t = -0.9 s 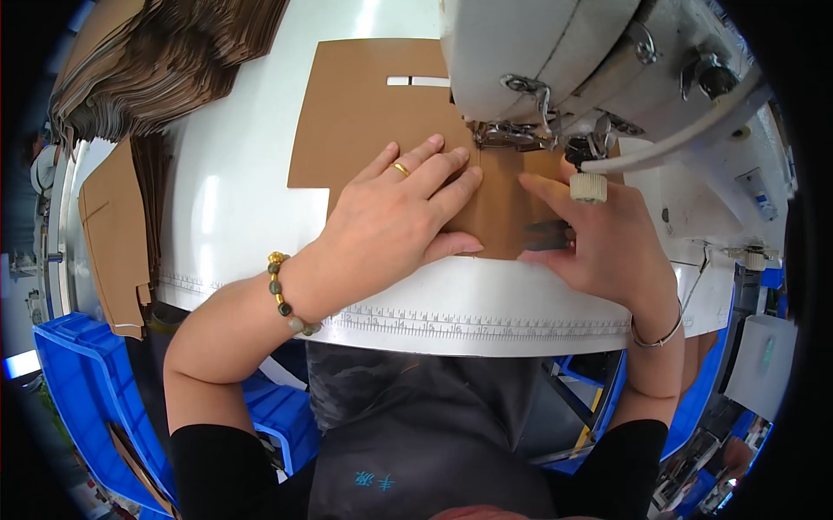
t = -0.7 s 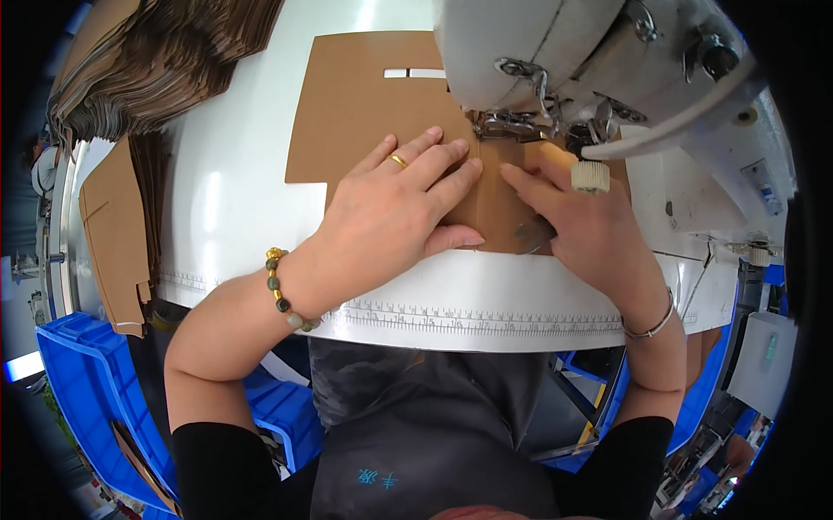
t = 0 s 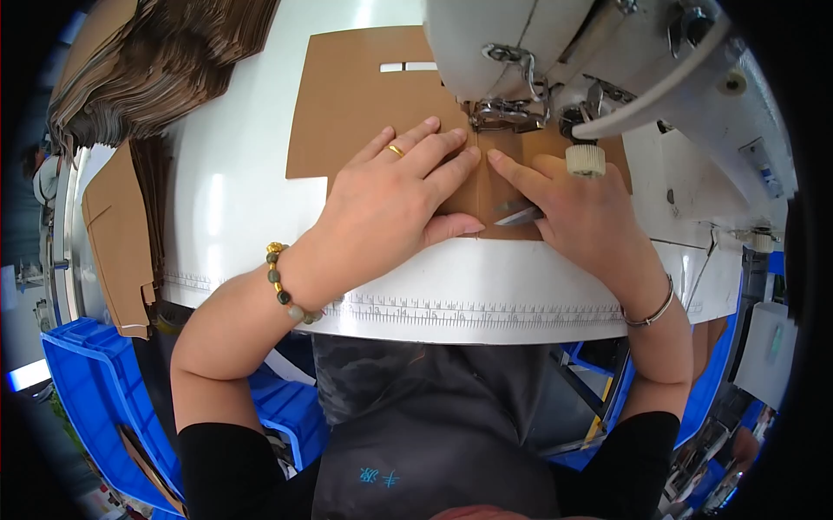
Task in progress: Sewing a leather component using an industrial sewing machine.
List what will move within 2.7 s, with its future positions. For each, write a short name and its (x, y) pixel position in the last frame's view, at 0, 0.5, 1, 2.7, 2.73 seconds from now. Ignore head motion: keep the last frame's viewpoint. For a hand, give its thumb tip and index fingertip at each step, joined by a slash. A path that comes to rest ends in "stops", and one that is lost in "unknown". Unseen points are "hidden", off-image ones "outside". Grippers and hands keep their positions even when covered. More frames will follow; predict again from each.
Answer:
brown leather panel with slot: (458, 133) (460, 133) (460, 128) (304, 252) (303, 252)
small thread snips: (523, 216) (519, 215) (523, 203) (358, 226) (357, 227)
left hand: (468, 228)/(471, 152) (467, 227)/(470, 151) (469, 221)/(469, 148) (297, 225)/(287, 217) (296, 224)/(286, 215)
right hand: (526, 203)/(501, 158) (528, 198)/(502, 160) (534, 193)/(494, 149) (362, 248)/(364, 213) (360, 249)/(364, 214)

